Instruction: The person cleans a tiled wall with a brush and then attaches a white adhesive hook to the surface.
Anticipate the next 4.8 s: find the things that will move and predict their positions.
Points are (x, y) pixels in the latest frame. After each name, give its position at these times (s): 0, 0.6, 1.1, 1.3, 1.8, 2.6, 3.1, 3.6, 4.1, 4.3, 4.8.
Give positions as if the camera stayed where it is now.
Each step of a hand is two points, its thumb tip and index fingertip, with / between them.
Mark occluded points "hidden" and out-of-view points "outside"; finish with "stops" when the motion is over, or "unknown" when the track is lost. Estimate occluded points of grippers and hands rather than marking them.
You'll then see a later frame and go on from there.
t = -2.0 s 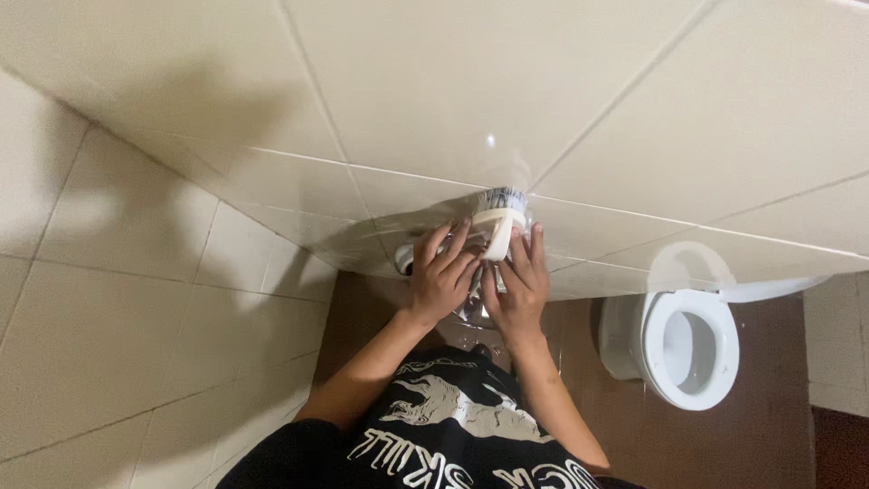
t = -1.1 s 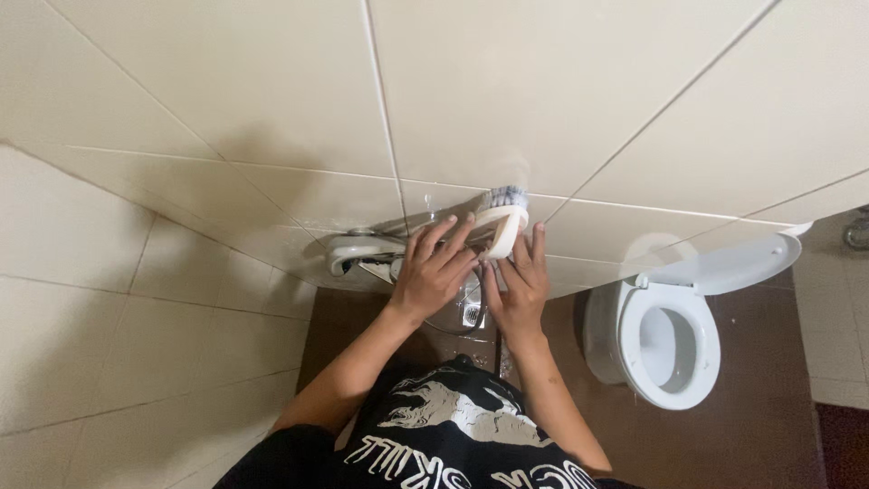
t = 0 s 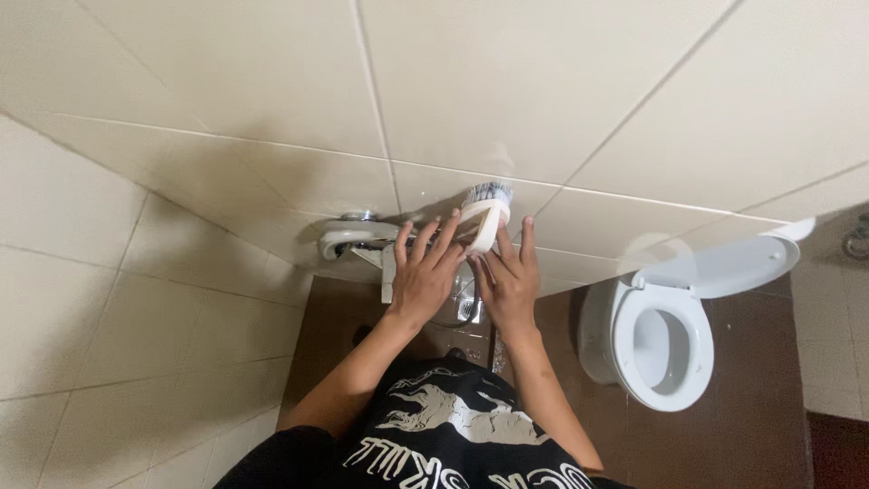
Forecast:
white scrub brush: (483, 219) (450, 219) (417, 221) (388, 223) (367, 230) (409, 227) (440, 226) (482, 221) (540, 208) (543, 210) (524, 216)
left hand: (462, 257)/(457, 249) (424, 255)/(415, 249) (389, 258)/(379, 249) (374, 268)/(363, 257) (357, 275)/(347, 264) (396, 269)/(387, 259) (425, 269)/(416, 260) (466, 262)/(460, 250) (514, 251)/(507, 238) (517, 253)/(512, 236) (496, 259)/(488, 242)
right hand: (476, 257)/(481, 246) (436, 258)/(442, 249) (402, 260)/(399, 248) (384, 266)/(383, 252) (365, 274)/(364, 256) (405, 272)/(410, 260) (438, 273)/(441, 259) (478, 264)/(483, 251) (526, 252)/(531, 235) (529, 251)/(535, 236) (505, 253)/(508, 234)

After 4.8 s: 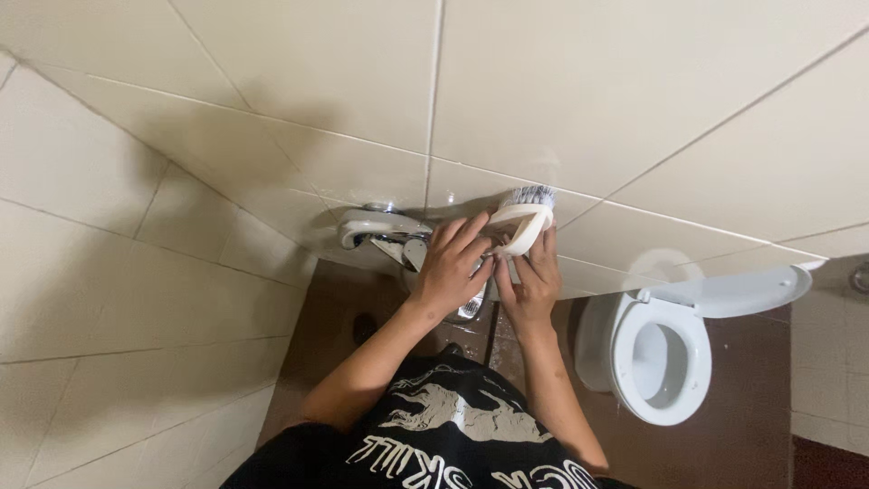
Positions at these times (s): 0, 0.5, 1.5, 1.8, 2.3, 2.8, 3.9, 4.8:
white scrub brush: (523, 221) (454, 225) (438, 232) (431, 225) (418, 221) (426, 226) (525, 239) (592, 222)
left hand: (491, 261)/(485, 244) (433, 267)/(424, 251) (414, 274)/(410, 253) (411, 270)/(401, 256) (397, 263)/(391, 248) (404, 265)/(393, 253) (496, 277)/(489, 263) (554, 264)/(555, 244)
right hand: (501, 256)/(506, 238) (442, 261)/(445, 245) (426, 269)/(432, 260) (424, 265)/(428, 253) (408, 259)/(412, 245) (414, 264)/(417, 250) (509, 273)/(514, 261) (578, 257)/(584, 239)

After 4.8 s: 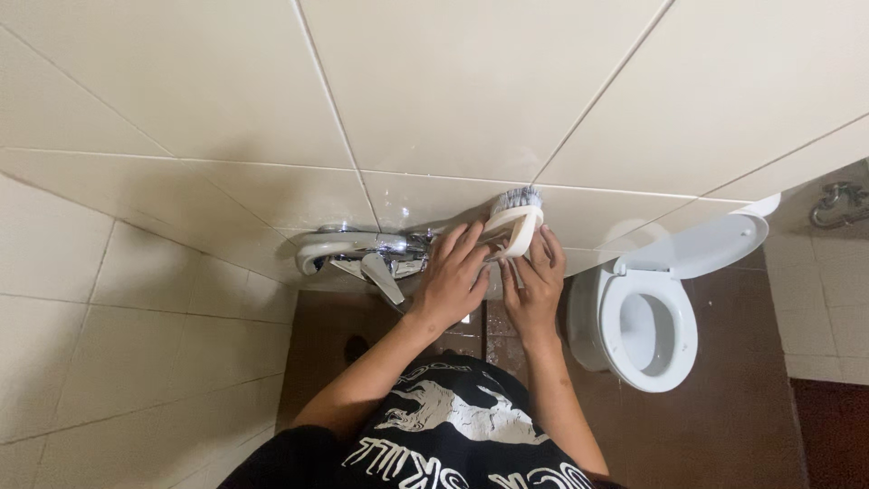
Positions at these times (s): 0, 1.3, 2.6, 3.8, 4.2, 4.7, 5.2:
white scrub brush: (515, 223) (420, 214) (334, 201) (376, 209) (372, 209) (430, 204) (482, 204)
left hand: (485, 271)/(484, 250) (403, 276)/(388, 246) (319, 247)/(308, 232) (364, 256)/(356, 239) (368, 259)/(364, 238) (418, 253)/(409, 237) (463, 249)/(458, 226)
right hand: (505, 261)/(507, 243) (411, 255)/(409, 240) (323, 239)/(322, 223) (372, 252)/(369, 232) (377, 249)/(375, 234) (426, 244)/(425, 226) (471, 241)/(478, 220)

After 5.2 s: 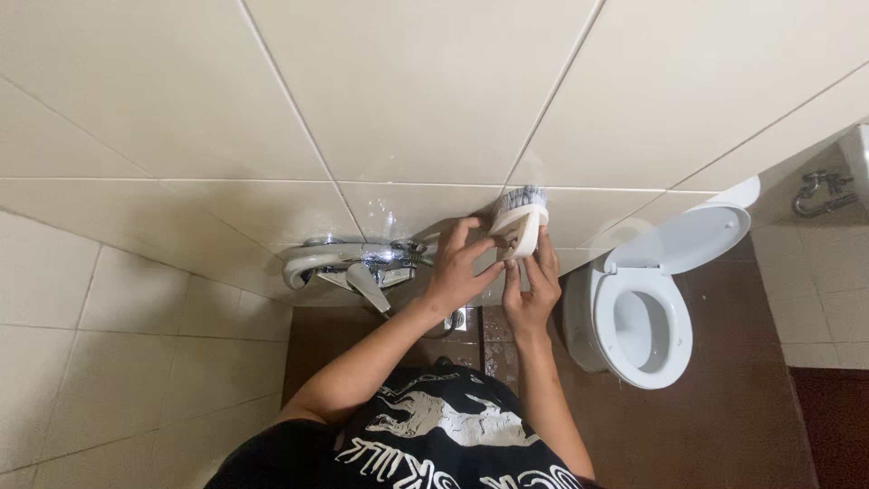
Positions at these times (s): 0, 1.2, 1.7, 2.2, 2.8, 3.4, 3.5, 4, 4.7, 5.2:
white scrub brush: (520, 221) (487, 238) (477, 253) (437, 261) (400, 269) (416, 270) (417, 269) (411, 261) (454, 228) (476, 207)
left hand: (501, 265)/(494, 244) (465, 283)/(456, 272) (451, 295)/(441, 284) (415, 306)/(410, 295) (388, 311)/(389, 300) (397, 308)/(401, 296) (399, 307)/(405, 297) (405, 300)/(409, 286) (434, 278)/(432, 263) (442, 265)/(444, 247)
right hand: (512, 258)/(519, 238) (477, 274)/(481, 258) (459, 285)/(462, 274) (427, 297)/(430, 284) (398, 305)/(398, 291) (413, 308)/(413, 293) (411, 307)/(412, 289) (413, 305)/(410, 282) (445, 273)/(446, 256) (466, 249)/(468, 240)

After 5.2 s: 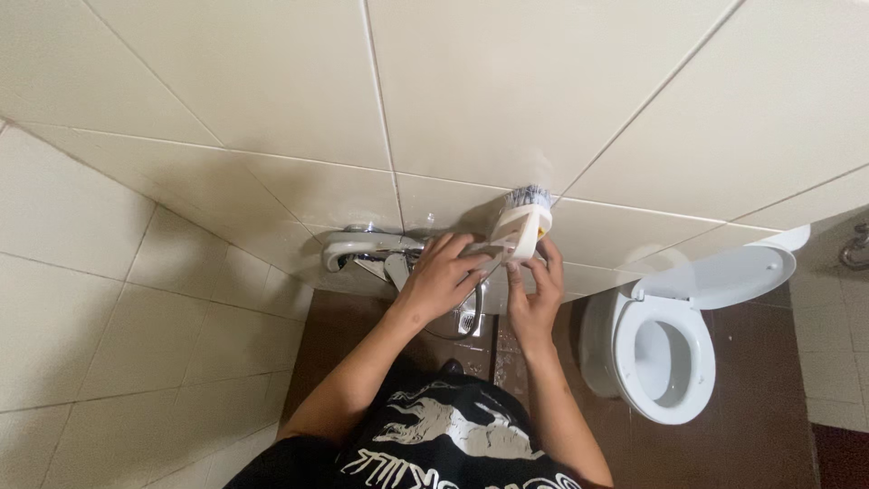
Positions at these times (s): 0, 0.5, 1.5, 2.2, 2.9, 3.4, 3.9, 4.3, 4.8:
white scrub brush: (524, 224) (546, 190) (491, 140) (517, 133) (511, 121) (547, 160) (571, 191) (515, 188) (425, 181)
left hand: (483, 277)/(487, 259) (491, 243)/(495, 237) (470, 194)/(468, 167) (499, 179)/(495, 168) (498, 174)/(492, 159) (531, 210)/(526, 198) (547, 234)/(540, 219) (490, 228)/(482, 213) (415, 226)/(379, 189)
right hand: (510, 264)/(513, 256) (525, 230)/(528, 220) (481, 181)/(484, 170) (504, 181)/(507, 170) (501, 176)/(503, 166) (534, 208)/(536, 198) (547, 232)/(546, 226) (489, 229)/(492, 227) (425, 226)/(424, 215)

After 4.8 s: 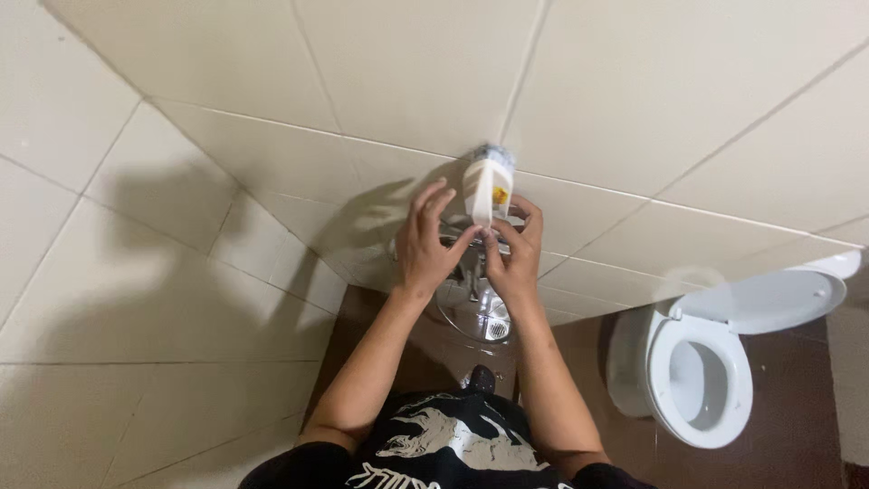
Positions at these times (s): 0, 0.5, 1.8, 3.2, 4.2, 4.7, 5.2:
white scrub brush: (489, 186) (415, 181) (499, 160) (607, 217) (473, 198) (465, 185) (463, 170)
left hand: (476, 230)/(446, 192) (438, 222)/(382, 183) (511, 210)/(465, 149) (592, 260)/(618, 224) (463, 241)/(451, 198) (443, 236)/(429, 207) (440, 218)/(431, 204)
right hand: (485, 231)/(485, 220) (446, 226)/(447, 211) (514, 208)/(525, 197) (576, 262)/(587, 246) (462, 241)/(469, 230) (445, 231)/(450, 216) (440, 216)/(446, 201)

